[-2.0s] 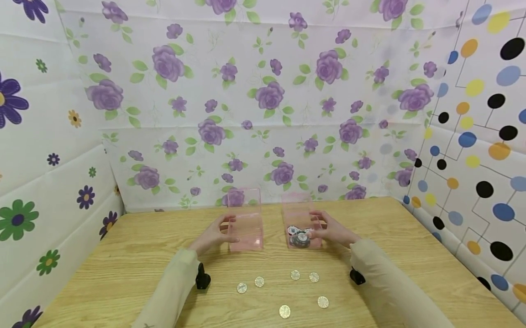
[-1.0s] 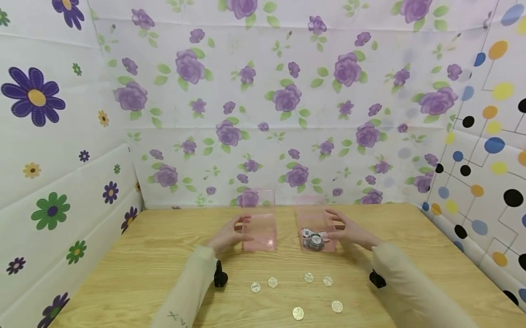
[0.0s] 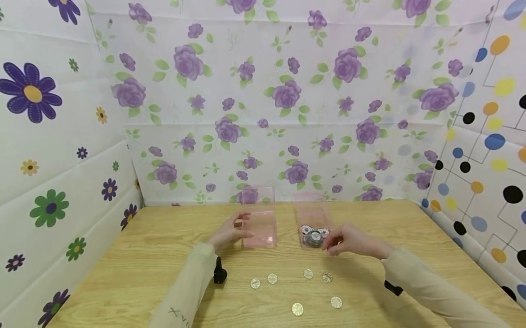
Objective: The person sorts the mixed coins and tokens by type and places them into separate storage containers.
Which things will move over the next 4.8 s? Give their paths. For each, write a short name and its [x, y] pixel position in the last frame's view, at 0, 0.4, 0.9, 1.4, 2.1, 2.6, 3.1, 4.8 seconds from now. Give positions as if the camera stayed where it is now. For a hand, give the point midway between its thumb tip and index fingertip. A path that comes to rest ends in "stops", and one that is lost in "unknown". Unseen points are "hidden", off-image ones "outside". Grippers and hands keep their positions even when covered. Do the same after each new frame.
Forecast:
gold coin: [327, 277] [327, 277] [326, 276] [326, 276] [319, 262] [309, 240] [301, 229] [253, 242]
right hand: [323, 247] [323, 263] [323, 269] [323, 270] [316, 253] [310, 233] [300, 222] [269, 209]

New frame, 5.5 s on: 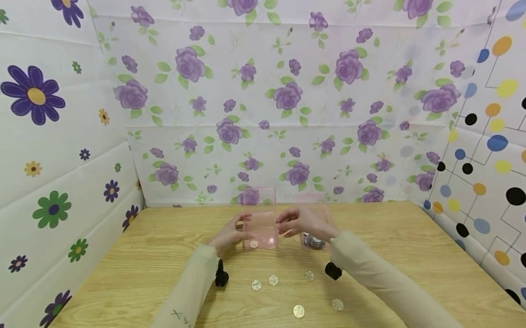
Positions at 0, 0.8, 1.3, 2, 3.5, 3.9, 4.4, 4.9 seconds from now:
gold coin: [309, 275] [309, 275] [309, 275] [309, 275] [310, 273] [308, 271] [302, 261] [296, 237]
right hand: [277, 223] [291, 251] [300, 261] [307, 269] [307, 269] [304, 264] [298, 252] [296, 231]

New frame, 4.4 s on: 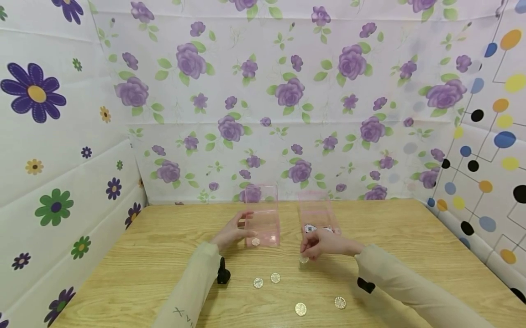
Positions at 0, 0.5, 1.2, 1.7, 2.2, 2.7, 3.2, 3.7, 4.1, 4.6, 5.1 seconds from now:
gold coin: [304, 259] [298, 235] [287, 217] [276, 213] [272, 214] [268, 238] stops
right hand: [300, 250] [297, 229] [287, 212] [278, 208] [273, 209] [276, 204] [278, 211] [278, 225] [275, 237] [276, 250] [276, 264]

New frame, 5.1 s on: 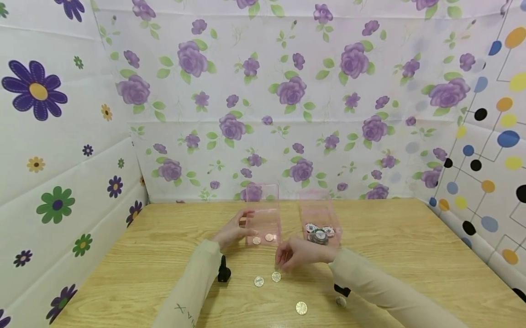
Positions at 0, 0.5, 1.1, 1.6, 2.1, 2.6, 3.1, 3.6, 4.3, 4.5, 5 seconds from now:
gold coin: [276, 276] [276, 276] [277, 275] [279, 273] [278, 258] [279, 241] [281, 222] [277, 213] [270, 213] [270, 214] [256, 237]
right hand: [277, 263] [274, 271] [274, 271] [274, 265] [275, 249] [276, 232] [282, 217] [277, 208] [269, 209] [268, 209] [268, 204]

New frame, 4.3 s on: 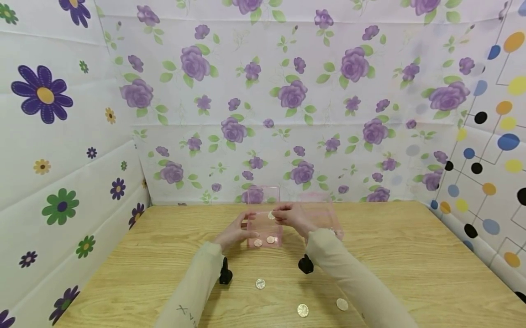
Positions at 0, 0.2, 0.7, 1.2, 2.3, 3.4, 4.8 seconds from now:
gold coin: [271, 215] [271, 216] [258, 239] stops
right hand: [270, 211] [270, 211] [269, 206] [271, 207] [264, 232] [259, 259] [257, 277]

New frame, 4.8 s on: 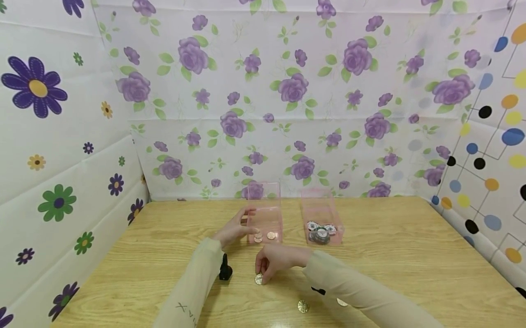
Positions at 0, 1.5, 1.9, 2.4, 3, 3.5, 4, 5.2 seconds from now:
gold coin: [260, 279] [261, 261] [261, 245] [265, 231] [271, 219] [270, 213] [269, 224] [254, 238]
right hand: [258, 274] [258, 251] [260, 238] [265, 226] [271, 214] [271, 208] [270, 207] [275, 214]

